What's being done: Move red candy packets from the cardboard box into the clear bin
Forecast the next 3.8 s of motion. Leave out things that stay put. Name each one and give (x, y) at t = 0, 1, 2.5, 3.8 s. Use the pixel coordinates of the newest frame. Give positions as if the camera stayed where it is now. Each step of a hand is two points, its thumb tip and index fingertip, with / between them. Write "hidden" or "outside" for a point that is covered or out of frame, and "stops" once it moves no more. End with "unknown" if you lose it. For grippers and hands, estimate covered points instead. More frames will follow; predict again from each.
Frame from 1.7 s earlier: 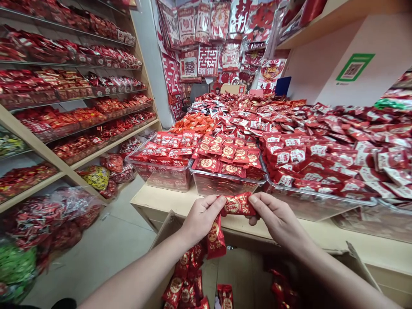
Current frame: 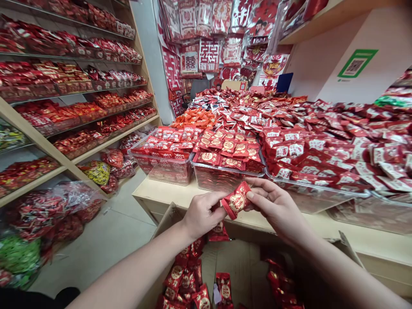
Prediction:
red candy packet with gold print: (237, 200) (238, 205) (229, 194) (251, 143)
red candy packet with gold print: (218, 230) (221, 242) (210, 222) (235, 172)
left hand: (226, 205)/(233, 194) (237, 208)/(235, 219) (218, 190)/(219, 204) (251, 160)/(246, 161)
right hand: (249, 192)/(245, 181) (241, 196)/(240, 201) (236, 188)/(234, 190) (258, 145)/(252, 143)

